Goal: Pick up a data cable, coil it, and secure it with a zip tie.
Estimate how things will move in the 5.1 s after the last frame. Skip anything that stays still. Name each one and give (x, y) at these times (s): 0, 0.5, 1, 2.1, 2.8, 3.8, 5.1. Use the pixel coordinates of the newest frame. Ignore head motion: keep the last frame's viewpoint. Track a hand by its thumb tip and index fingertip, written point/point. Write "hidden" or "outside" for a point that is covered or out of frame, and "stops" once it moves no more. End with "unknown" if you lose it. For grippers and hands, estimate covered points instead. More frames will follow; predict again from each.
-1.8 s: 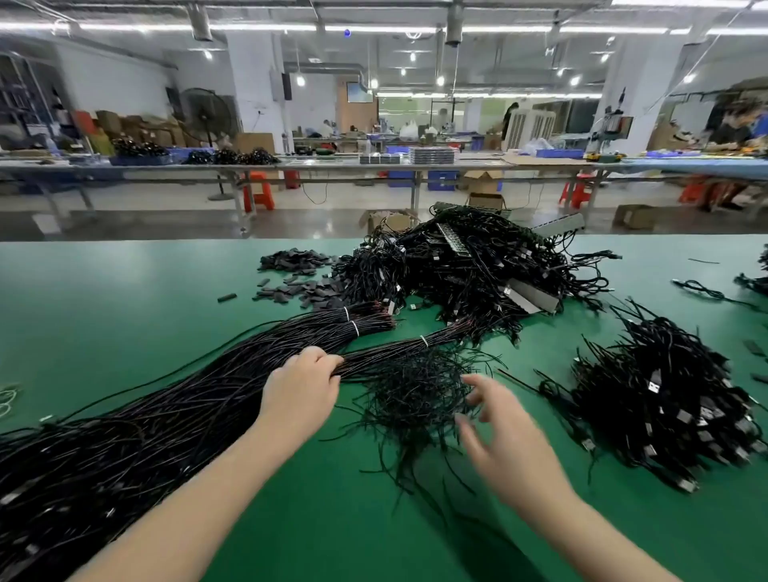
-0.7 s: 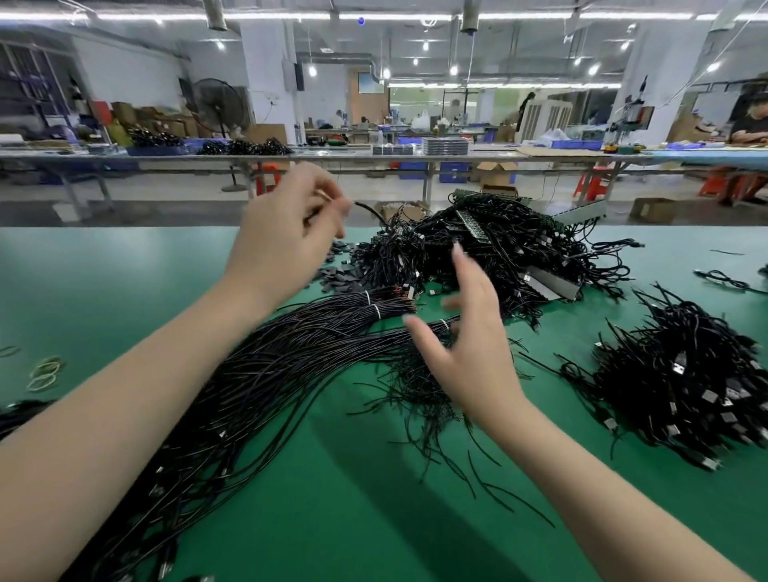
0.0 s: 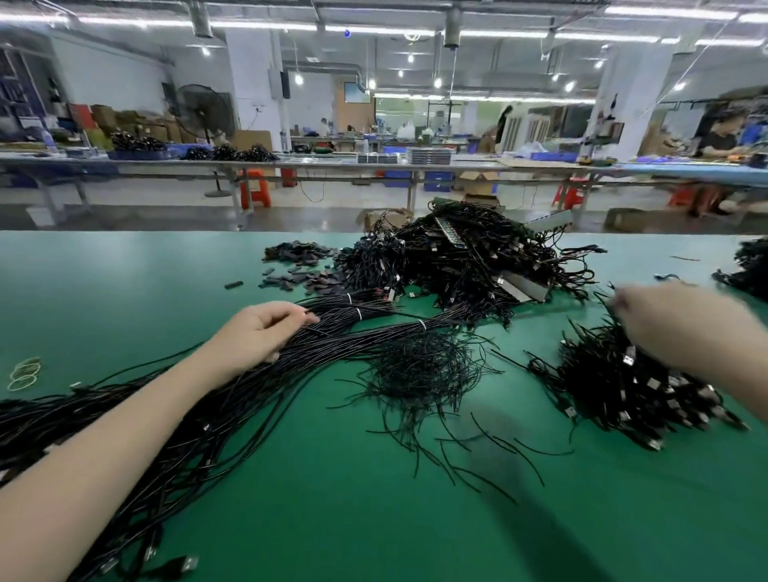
black USB data cable: (462, 316) (510, 396) (507, 391) (496, 381) (421, 347) (445, 350) (421, 328)
left hand: (304, 313)/(319, 325) (367, 344)/(364, 327) (253, 337)/(251, 336) (442, 316)/(477, 326) (408, 280)/(441, 287) (445, 338)/(458, 356) (440, 286)/(449, 325)
right hand: (619, 305)/(623, 306) (446, 390)/(453, 403) (456, 402)/(457, 407) (438, 341)/(429, 357) (419, 349)/(411, 380) (450, 341)/(447, 364) (430, 341)/(464, 364)

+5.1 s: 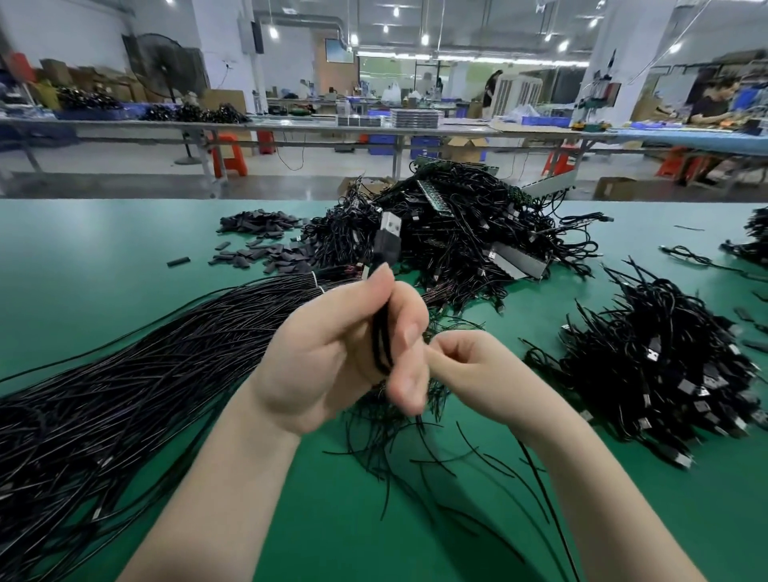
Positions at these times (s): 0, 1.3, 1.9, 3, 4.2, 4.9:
black USB data cable: (382, 334) (384, 325) (399, 335) (416, 382) (377, 315) (399, 314)
left hand: (407, 271)/(419, 342) (393, 276)/(430, 284) (411, 278)/(433, 315) (390, 372)/(395, 367) (381, 308)/(388, 333) (400, 320)/(377, 344)
right hand: (398, 347)/(448, 375) (423, 307)/(392, 321) (369, 348)/(389, 342) (408, 382)/(422, 396) (427, 330)/(416, 332) (418, 346)/(428, 346)

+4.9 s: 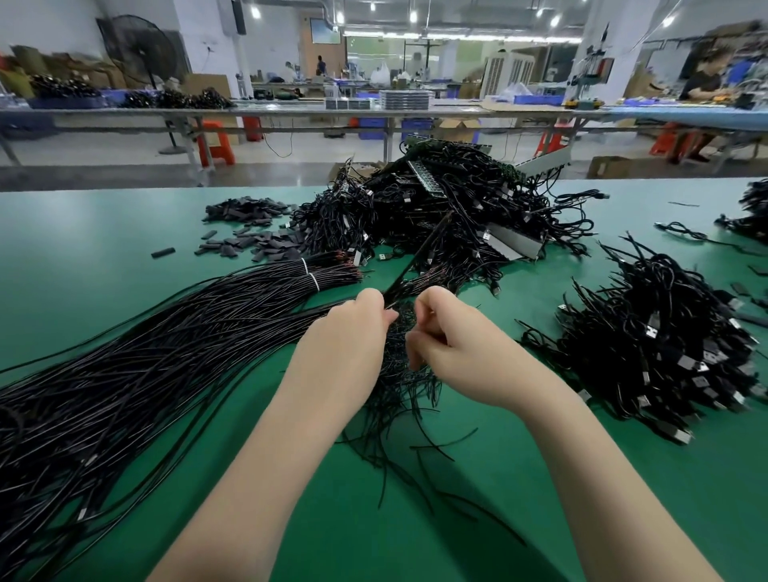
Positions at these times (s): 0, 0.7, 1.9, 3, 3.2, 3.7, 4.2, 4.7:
black USB data cable: (391, 296) (394, 339) (383, 271) (395, 303) (394, 303) (397, 312) (382, 309) (365, 304)
thin black twist tie: (406, 326) (395, 333) (403, 278) (407, 277) (406, 278) (406, 300) (396, 293) (387, 288)
left hand: (392, 304)/(369, 328) (393, 338)/(371, 354) (392, 268)/(416, 285) (406, 263)/(437, 257) (406, 265)/(430, 259) (407, 312)/(420, 286) (398, 281)/(408, 290) (380, 279)/(391, 289)
right hand: (412, 330)/(423, 329) (398, 317)/(402, 325) (408, 283)/(403, 296) (411, 275)/(400, 276) (410, 273)/(402, 272) (405, 300)/(405, 300) (402, 289)/(400, 295) (402, 285)/(398, 277)

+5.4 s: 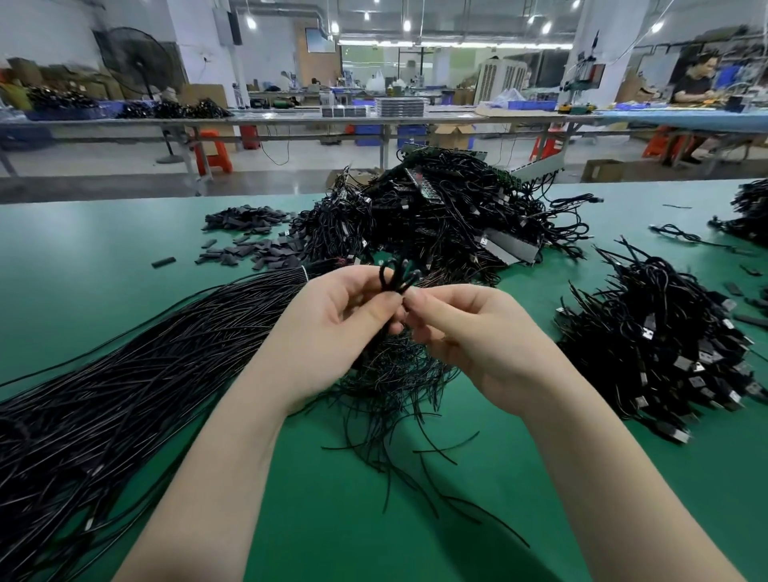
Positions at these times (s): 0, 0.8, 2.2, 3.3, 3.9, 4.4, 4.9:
black USB data cable: (394, 294) (374, 303) (389, 321) (369, 309) (370, 311) (377, 313) (400, 319)
thin black twist tie: (402, 298) (390, 293) (404, 304) (378, 296) (380, 298) (388, 300) (413, 309)
pile of coiled black USB cables: (653, 341) (653, 341) (653, 341) (578, 288) (574, 276) (583, 272) (583, 279)
left hand: (399, 296)/(416, 290) (389, 283)/(402, 286) (411, 296)/(420, 301) (383, 284)/(401, 285) (384, 286)/(402, 287) (387, 288)/(407, 288) (405, 302)/(414, 293)
right hand: (403, 300)/(390, 313) (412, 282)/(403, 276) (413, 309)/(409, 293) (609, 261)/(638, 289) (497, 299)/(498, 283) (522, 294)/(518, 279) (414, 293)/(402, 316)

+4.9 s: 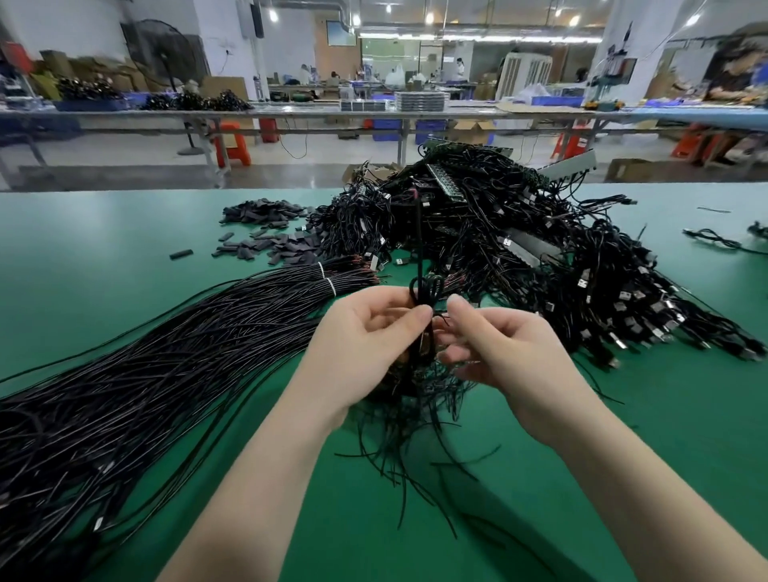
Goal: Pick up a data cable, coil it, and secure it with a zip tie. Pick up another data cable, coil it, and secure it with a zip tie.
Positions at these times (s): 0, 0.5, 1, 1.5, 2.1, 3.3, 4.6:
black USB data cable: (422, 326) (424, 341) (532, 367) (747, 418) stops
thin black twist tie: (437, 316) (436, 321) (532, 349) (743, 416) stops
left hand: (431, 309)/(441, 300) (436, 312)/(449, 329) (457, 347)/(461, 297) (338, 366)/(350, 343) (337, 372)/(350, 349) (252, 333)/(249, 336) (183, 309)/(212, 333)
right hand: (443, 302)/(427, 324) (455, 320)/(448, 319) (534, 334)/(526, 325) (551, 337)/(525, 308) (517, 325)/(509, 317) (469, 406)/(461, 389) (536, 15)/(517, 75)

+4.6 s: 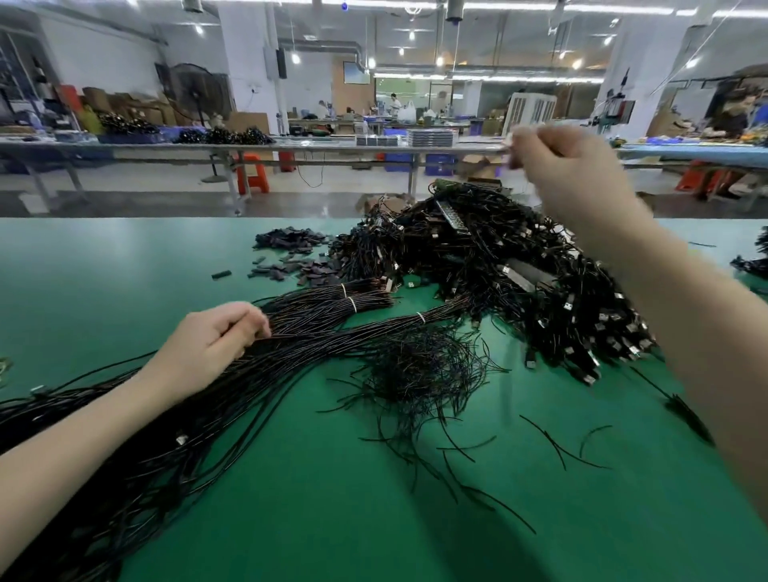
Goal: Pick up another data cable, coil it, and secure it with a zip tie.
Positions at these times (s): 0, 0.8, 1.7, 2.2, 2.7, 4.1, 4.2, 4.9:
black USB data cable: (390, 240) (459, 340) (416, 355) (422, 348) (427, 324) (434, 342) (430, 319) (438, 336)
left hand: (261, 312)/(276, 331) (438, 259)/(451, 250) (425, 278)/(473, 289) (450, 319)/(469, 381) (427, 303)/(464, 303) (452, 308)/(476, 336) (427, 276)/(467, 290) (454, 289)/(465, 313)
right hand: (505, 128)/(494, 162) (448, 300)/(440, 331) (405, 362)/(378, 383) (472, 320)/(503, 361) (440, 331)/(439, 356) (486, 305)/(479, 338) (475, 316)/(452, 331) (421, 344)/(437, 342)

